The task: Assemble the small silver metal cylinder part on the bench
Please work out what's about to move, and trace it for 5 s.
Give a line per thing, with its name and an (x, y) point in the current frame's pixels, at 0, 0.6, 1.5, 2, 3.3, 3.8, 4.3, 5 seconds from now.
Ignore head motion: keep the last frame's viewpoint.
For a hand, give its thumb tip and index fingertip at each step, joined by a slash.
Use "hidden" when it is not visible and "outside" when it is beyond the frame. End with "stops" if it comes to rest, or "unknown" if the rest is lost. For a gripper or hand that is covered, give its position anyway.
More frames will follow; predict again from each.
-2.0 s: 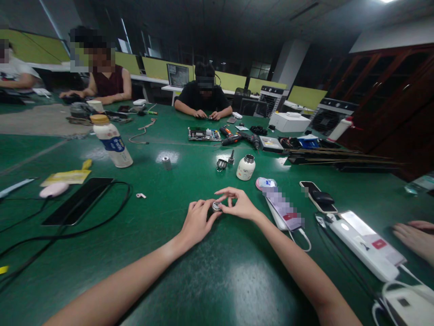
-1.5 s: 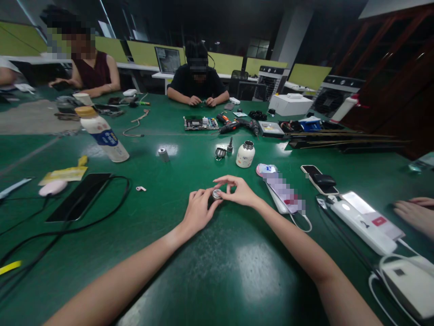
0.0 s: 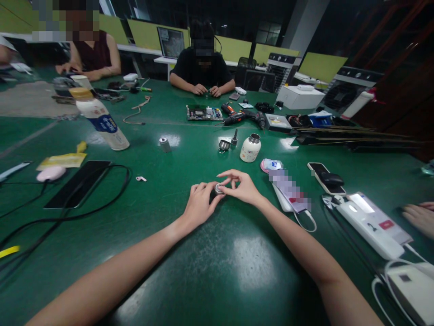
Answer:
right hand: (219, 189)/(217, 177) (222, 190)/(216, 179) (220, 189)/(215, 178) (227, 184)/(225, 175) (224, 182)/(223, 172) (218, 186)/(217, 179) (221, 185)/(220, 172) (216, 187)/(214, 180)

